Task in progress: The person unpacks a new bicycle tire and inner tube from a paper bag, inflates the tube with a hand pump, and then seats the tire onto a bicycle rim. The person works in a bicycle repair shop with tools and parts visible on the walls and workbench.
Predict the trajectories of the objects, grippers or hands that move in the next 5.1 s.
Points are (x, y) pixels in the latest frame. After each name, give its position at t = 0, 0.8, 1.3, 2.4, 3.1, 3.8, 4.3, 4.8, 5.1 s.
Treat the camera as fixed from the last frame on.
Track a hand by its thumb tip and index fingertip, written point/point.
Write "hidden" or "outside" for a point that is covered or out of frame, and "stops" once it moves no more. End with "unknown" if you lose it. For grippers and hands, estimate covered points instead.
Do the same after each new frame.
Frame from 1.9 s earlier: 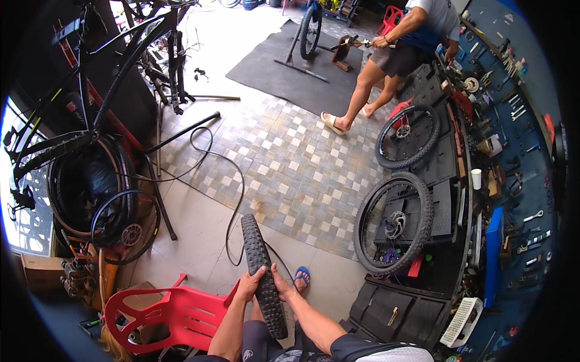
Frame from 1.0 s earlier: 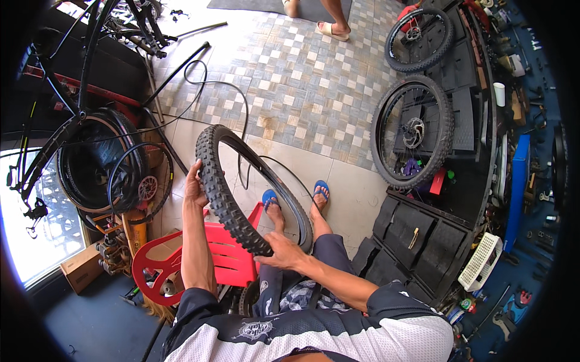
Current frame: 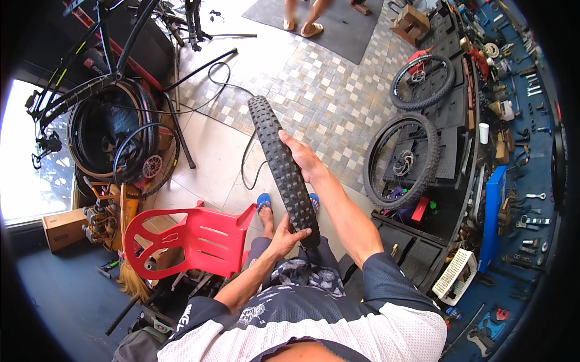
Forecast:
black knobby Schwalbe tire: (284, 172) (290, 150) (387, 122) (443, 116) (440, 98) (421, 58) (372, 36) (368, 111) (339, 135)
left hand: (310, 231)/(301, 207) (325, 238)/(322, 201) (249, 147)/(259, 146) (259, 131)/(284, 132) (233, 127)/(262, 122) (200, 96)/(226, 96) (200, 107)/(222, 105) (182, 79)/(181, 79) (326, 99)/(339, 75)
right hand: (282, 133)/(271, 147) (291, 168)/(302, 156) (516, 309)/(522, 246) unknown

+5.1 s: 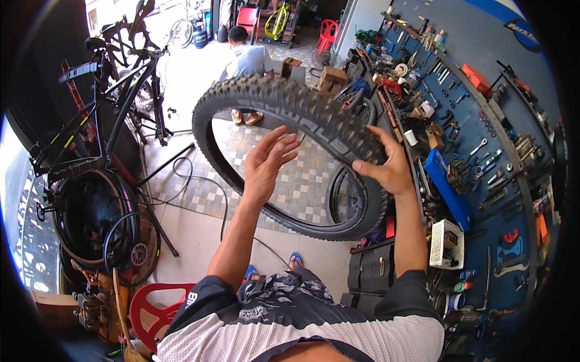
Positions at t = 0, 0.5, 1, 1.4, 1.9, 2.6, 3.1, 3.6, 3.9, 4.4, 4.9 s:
black knobby Schwalbe tire: (292, 158) (322, 186) (331, 167) (316, 192) (288, 217) (248, 211) (248, 208) (250, 211) (265, 211) (323, 222) (336, 225)
spoked wheel with blue rim tape: (132, 249) (132, 249) (132, 249) (132, 249) (132, 249) (132, 249) (132, 246) (144, 257) (167, 244) (258, 218) (280, 221)
left hand: (280, 146)/(283, 133) (314, 160)/(312, 152) (313, 155)/(312, 142) (305, 186)/(307, 179) (304, 216)/(306, 213) (162, 231)/(156, 232) (125, 237)/(114, 226) (136, 249)/(136, 242) (158, 242)/(162, 234) (251, 226)/(255, 226) (278, 231)/(281, 233)
right hand: (355, 166)/(362, 129) (353, 186)/(356, 155) (367, 167)/(350, 178) (349, 196)/(335, 190) (309, 220)/(309, 188) (273, 214)/(274, 200) (272, 209)/(274, 195) (275, 222)/(279, 208) (292, 228)/(298, 215) (334, 242)/(344, 232) (344, 242)/(354, 236)

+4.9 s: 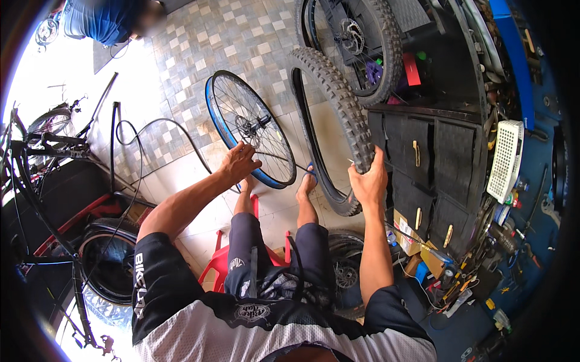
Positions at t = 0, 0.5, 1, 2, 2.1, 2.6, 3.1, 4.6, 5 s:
black knobby Schwalbe tire: (332, 131) (317, 125) (317, 125) (314, 130) (315, 128) (295, 133) (294, 132) (303, 134) (301, 131)
spoked wheel with blue rim tape: (250, 129) (258, 124) (264, 136) (282, 149) (282, 148) (291, 148) (292, 147) (299, 148) (297, 146)
left hand: (249, 166)/(255, 164) (263, 163)/(271, 158) (261, 113)/(234, 105) (280, 164)/(278, 143) (282, 162)/(279, 141) (297, 160)/(294, 141) (307, 153)/(297, 141) (317, 164)/(309, 141) (314, 161)/(304, 138)
right hand: (355, 165)/(370, 146) (341, 153)/(357, 136) (339, 153)/(355, 136) (334, 156)/(352, 146) (333, 154)/(350, 147) (311, 150)/(324, 147) (310, 152)/(330, 140) (325, 158)/(337, 152) (324, 154)/(334, 147)

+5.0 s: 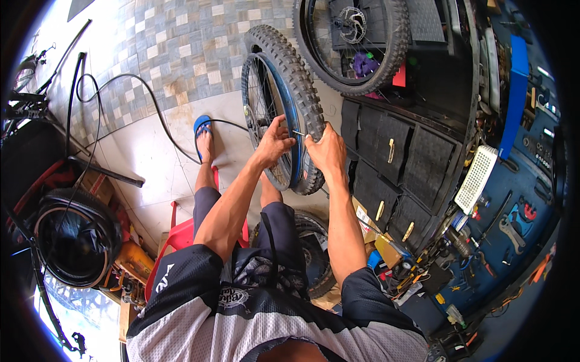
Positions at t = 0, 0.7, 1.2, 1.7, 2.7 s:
right hand: (309, 137)/(320, 132) (302, 138)/(316, 130) (302, 136)/(314, 129) (295, 137)/(309, 131) (299, 144)/(313, 138)

